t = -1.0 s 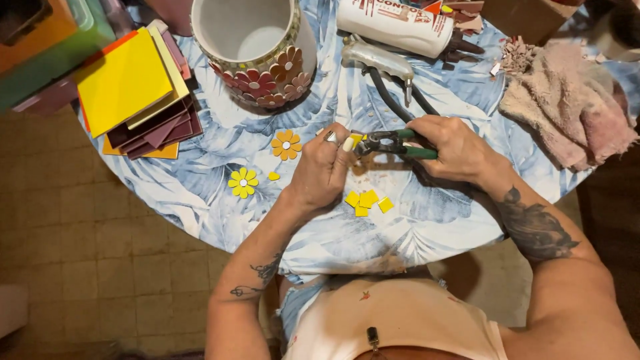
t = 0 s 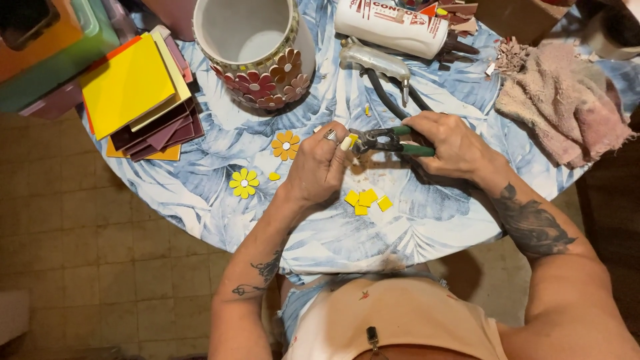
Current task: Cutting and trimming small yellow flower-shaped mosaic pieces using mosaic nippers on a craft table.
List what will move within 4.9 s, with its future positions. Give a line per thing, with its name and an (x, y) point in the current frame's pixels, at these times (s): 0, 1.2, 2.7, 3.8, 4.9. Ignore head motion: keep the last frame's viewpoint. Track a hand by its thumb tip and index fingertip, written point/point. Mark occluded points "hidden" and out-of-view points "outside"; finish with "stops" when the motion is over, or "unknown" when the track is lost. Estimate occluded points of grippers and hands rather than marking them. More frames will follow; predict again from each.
green-handled mosaic nippers: (389, 141) (389, 141) (391, 142) (389, 142) (407, 109)
right hand: (402, 144)/(402, 132) (401, 143)/(405, 134) (404, 148)/(407, 138) (403, 147)/(408, 139) (413, 137)/(410, 121)

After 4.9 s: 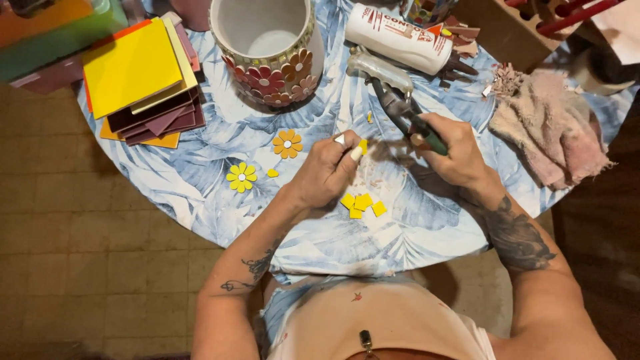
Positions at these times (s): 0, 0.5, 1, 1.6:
green-handled mosaic nippers: (410, 120) (426, 136) (424, 120) (397, 137)
small yellow tile piece: (362, 147) (369, 151) (363, 139) (341, 132)
left hand: (357, 153)/(360, 163) (367, 169)/(367, 160) (350, 143)/(365, 157) (331, 121)/(331, 147)
right hand: (413, 146)/(411, 131) (391, 162)/(395, 138) (375, 153)/(386, 128) (399, 155)/(398, 140)

